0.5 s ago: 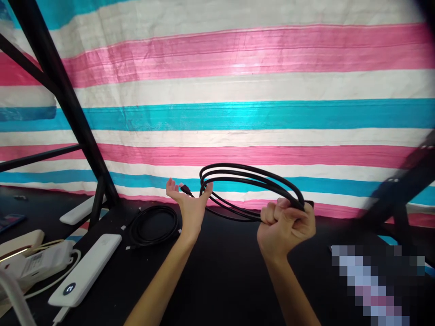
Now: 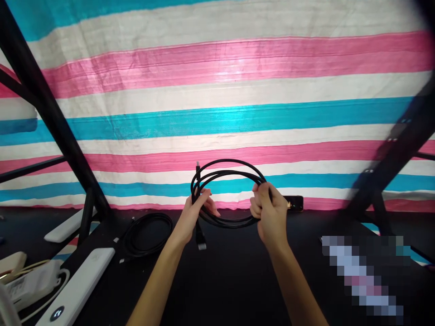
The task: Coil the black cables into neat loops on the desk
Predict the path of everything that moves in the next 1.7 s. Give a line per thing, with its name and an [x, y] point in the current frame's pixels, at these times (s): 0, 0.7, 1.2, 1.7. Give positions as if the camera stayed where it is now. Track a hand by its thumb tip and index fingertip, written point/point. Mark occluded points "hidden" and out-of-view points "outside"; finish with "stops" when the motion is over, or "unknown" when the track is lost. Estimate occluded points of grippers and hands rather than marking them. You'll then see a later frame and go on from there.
coiled black cable: [228, 190] [223, 209] [227, 217] [213, 208]
left hand: [210, 188]/[212, 197] [214, 193]/[204, 205] [216, 192]/[210, 211] [206, 192]/[195, 200]
right hand: [263, 182]/[254, 193] [235, 192]/[234, 172] [241, 190]/[235, 187] [243, 191]/[236, 188]

